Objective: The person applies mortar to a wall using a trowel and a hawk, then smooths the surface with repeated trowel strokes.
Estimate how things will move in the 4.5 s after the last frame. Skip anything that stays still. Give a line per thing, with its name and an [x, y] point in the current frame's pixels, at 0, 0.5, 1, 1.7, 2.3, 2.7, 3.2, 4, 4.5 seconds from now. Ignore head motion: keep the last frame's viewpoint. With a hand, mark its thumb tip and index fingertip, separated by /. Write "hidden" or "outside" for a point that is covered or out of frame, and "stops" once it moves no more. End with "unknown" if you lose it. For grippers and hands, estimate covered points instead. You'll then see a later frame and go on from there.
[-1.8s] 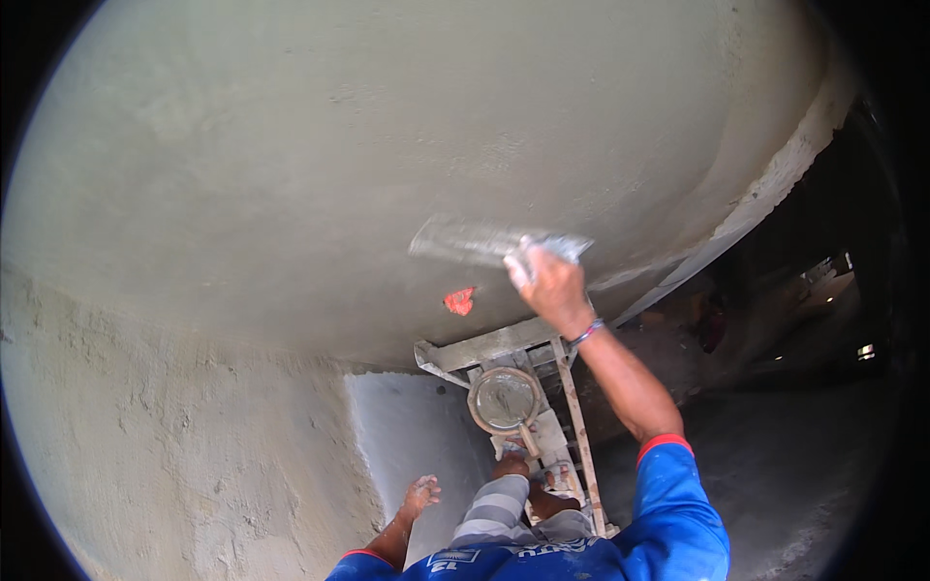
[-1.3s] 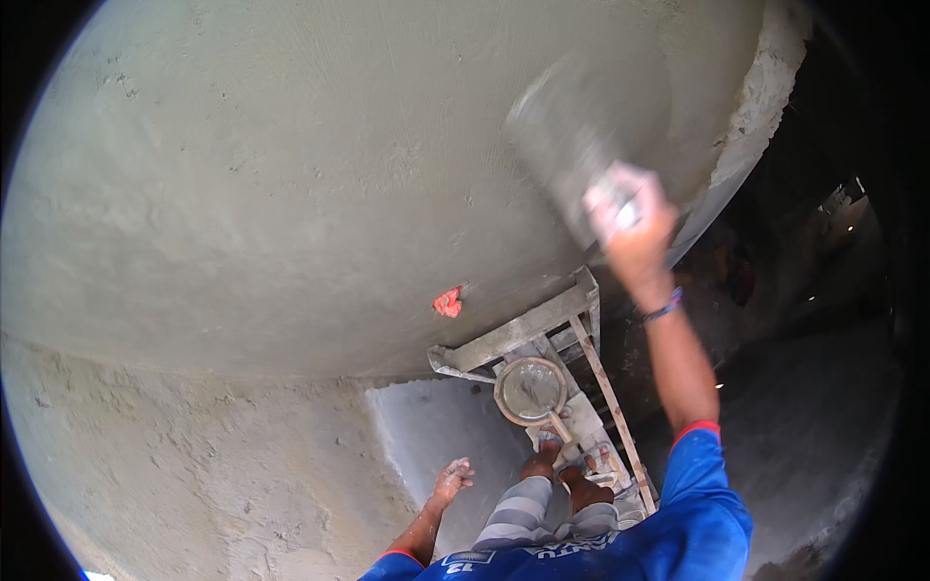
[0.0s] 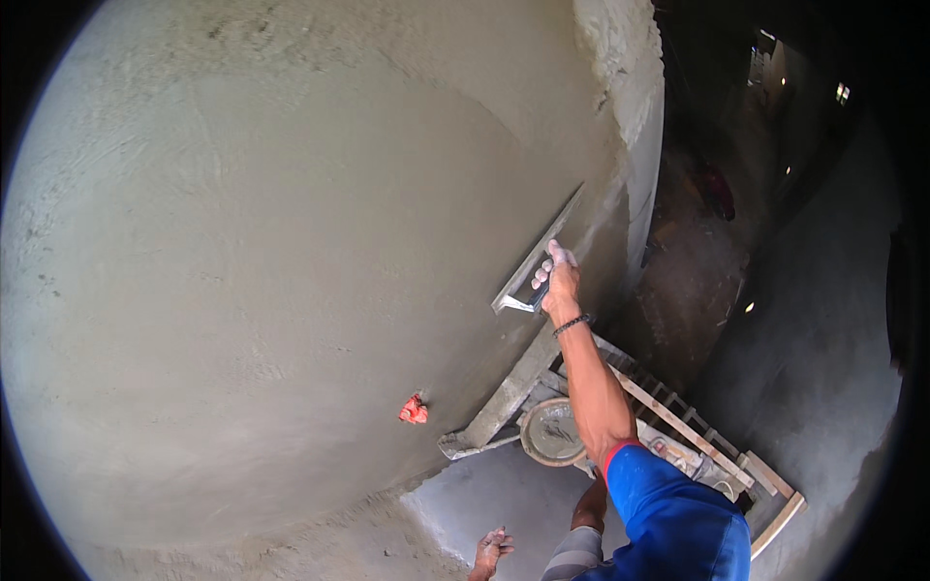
long rectangular steel finishing trowel: [536, 250] [274, 364] [498, 198] [537, 412] [651, 424] [572, 490] [561, 520] [559, 502] [555, 495]
small wooden-handled trowel: [570, 440] [570, 440] [570, 440] [570, 440] [570, 440] [570, 440] [591, 438] [585, 443] [575, 442]
left hand: [502, 529]/[505, 529] [514, 519]/[517, 517] [523, 524]/[526, 522] [555, 501]/[557, 492] [634, 446]/[641, 438] [574, 501]/[581, 493] [553, 533]/[559, 527] [547, 508]/[559, 500] [541, 497]/[557, 494]
right hand: [551, 241]/[549, 251] [315, 388]/[308, 364] [507, 211]/[519, 200] [546, 427]/[536, 414] [659, 433]/[650, 422] [633, 455]/[634, 443] [603, 451]/[608, 433] [603, 453]/[607, 454] [591, 454]/[594, 448]

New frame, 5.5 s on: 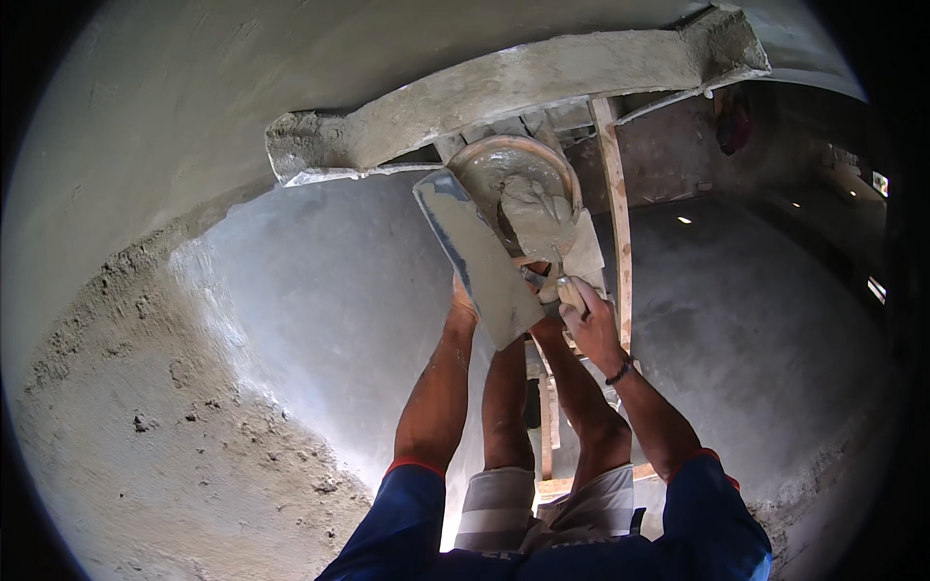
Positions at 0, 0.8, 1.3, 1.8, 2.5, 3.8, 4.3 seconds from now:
long rectangular steel finishing trowel: [477, 259] [519, 248] [521, 254] [501, 269] [707, 260] [800, 261] [780, 99]
small wooden-handled trowel: [549, 244] [559, 316] [590, 381] [548, 252] [520, 242] stops
left hand: [469, 253]/[483, 245] [526, 237]/[544, 226] [526, 241]/[543, 229] [499, 267]/[517, 252] [714, 270]/[717, 248] unknown
right hand: [566, 308]/[570, 282] [568, 372]/[580, 342] [583, 410]/[602, 383] [566, 275]/[567, 253] [692, 387]/[679, 345] [789, 302]/[779, 264] [776, 121]/[766, 97]

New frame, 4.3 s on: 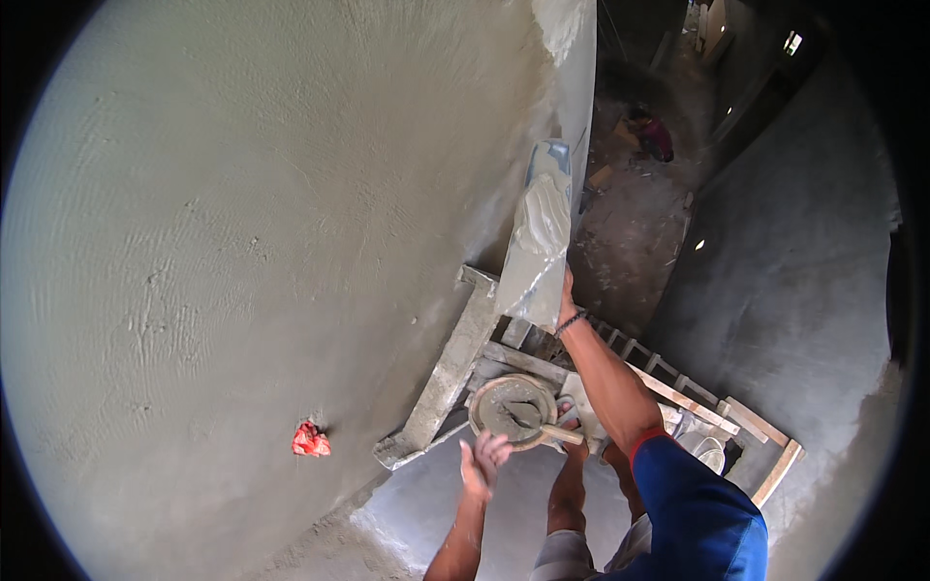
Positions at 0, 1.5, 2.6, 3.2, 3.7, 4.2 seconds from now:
long rectangular steel finishing trowel: [539, 237] [461, 27] [527, 236] [486, 157] outside hidden
left hand: [459, 442]/[492, 430] [482, 489]/[495, 480] [463, 522]/[471, 514] [476, 516]/[484, 508] [480, 487]/[487, 477] [466, 483]/[474, 473]
right hand: [548, 254]/[534, 249] [516, 32]/[502, 48] [555, 227]/[532, 247] [520, 152]/[498, 172] unknown

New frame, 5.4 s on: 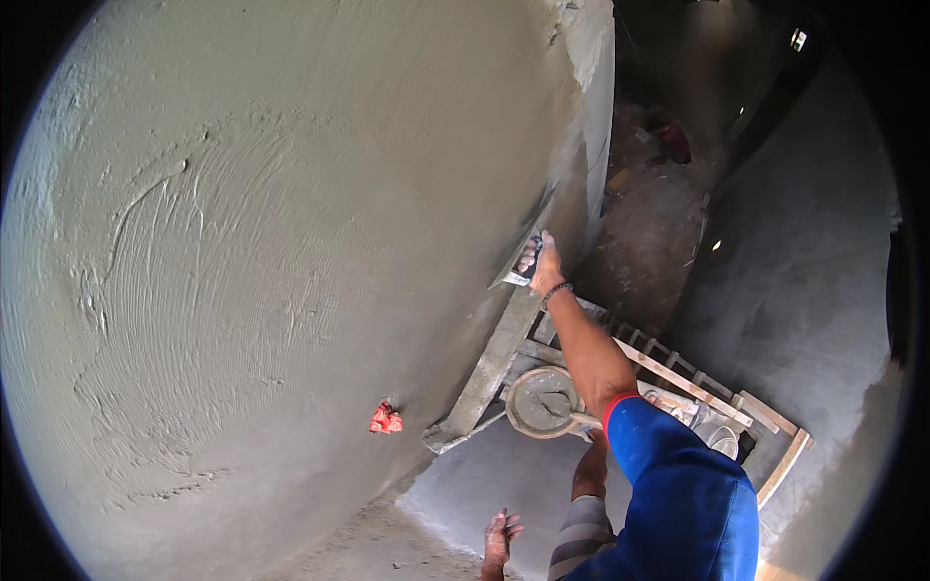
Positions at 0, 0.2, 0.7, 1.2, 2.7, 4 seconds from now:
long rectangular steel finishing trowel: [525, 241] [508, 223] [185, 157] [213, 543] [543, 241] [493, 287]
left hand: [499, 515]/[503, 511] [500, 513]/[505, 508] [501, 489]/[507, 483] [511, 498]/[515, 491] [516, 492]/[518, 488] [510, 477]/[512, 471]
right hand: [542, 233]/[530, 246] [530, 213]/[515, 227] [211, 193]/[258, 202] [259, 556]/[257, 532] [569, 215]/[561, 234] [526, 247]/[519, 262]

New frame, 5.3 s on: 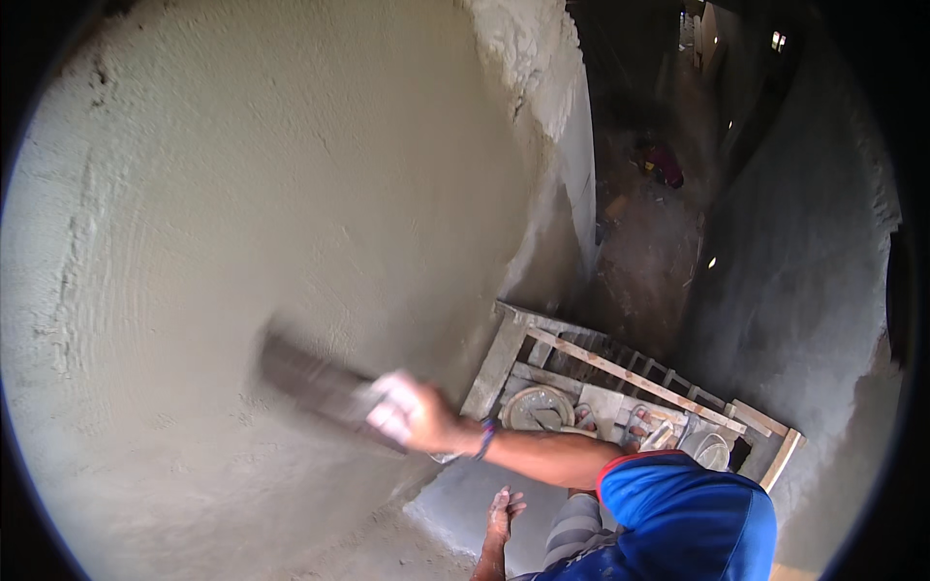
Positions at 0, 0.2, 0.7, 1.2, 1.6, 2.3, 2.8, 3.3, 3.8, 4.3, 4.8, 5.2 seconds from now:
long rectangular steel finishing trowel: [334, 389] [529, 295] [480, 250] [247, 412] [500, 346] [419, 294] [504, 273] [310, 379] [479, 321] [246, 406] [483, 320] [272, 307]
left hand: [508, 492]/[512, 489] [517, 508]/[520, 506] [509, 510]/[513, 509] [511, 499]/[516, 496] [516, 504]/[520, 500] [517, 507]/[520, 507] [517, 508]/[521, 506] [515, 500]/[520, 498] [523, 507]/[527, 506] [517, 505]/[516, 499] [525, 502]/[528, 498] [512, 515]/[517, 512]
right hand: [388, 395]/[393, 383] [546, 288]/[535, 304] [501, 245]/[492, 261] [288, 433]/[304, 413] [516, 337]/[506, 359] [443, 316]/[446, 318] [522, 267]/[511, 280] [359, 407]/[371, 388] [497, 315]/[486, 329] [285, 450]/[299, 436] [504, 305]/[493, 319] [296, 354]/[313, 351]

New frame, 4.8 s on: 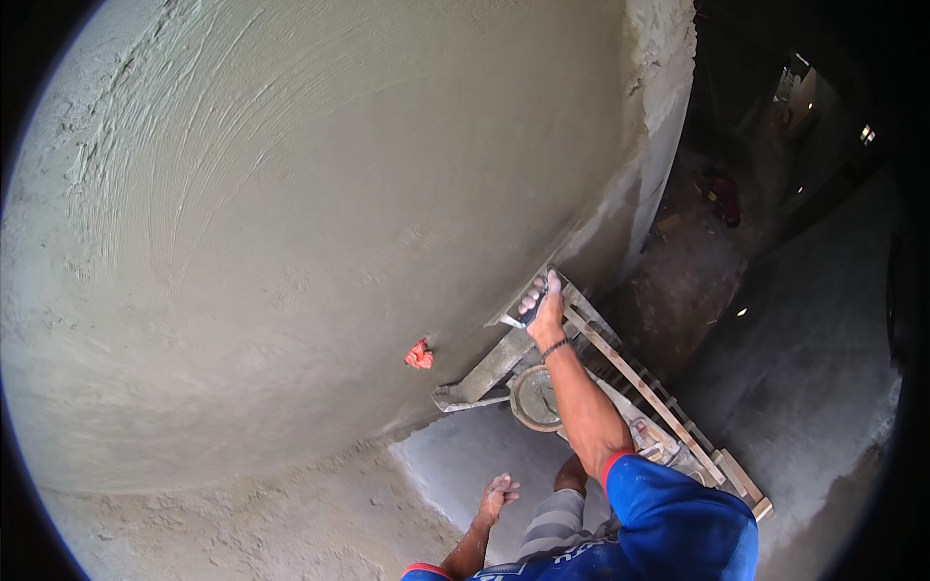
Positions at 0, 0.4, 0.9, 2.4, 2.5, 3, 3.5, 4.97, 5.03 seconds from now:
long rectangular steel finishing trowel: [529, 279] [339, 189] [476, 325] [327, 91] [168, 236] [162, 255] [256, 411] [313, 277] [409, 290]
left hand: [508, 476]/[511, 474] [491, 485]/[495, 484] [495, 471]/[497, 467] [489, 484]/[493, 483] [487, 483]/[491, 482] [490, 455]/[495, 450] [488, 455]/[492, 451] [523, 467]/[528, 466] [524, 466]/[529, 464]
right hand: [554, 270]/[538, 281] [351, 246]/[370, 249] [489, 326]/[482, 332] [352, 96]/[375, 107] [227, 262]/[249, 240] [214, 300]/[229, 276] [280, 404]/[272, 367] [370, 298]/[367, 275] [432, 299]/[435, 282]

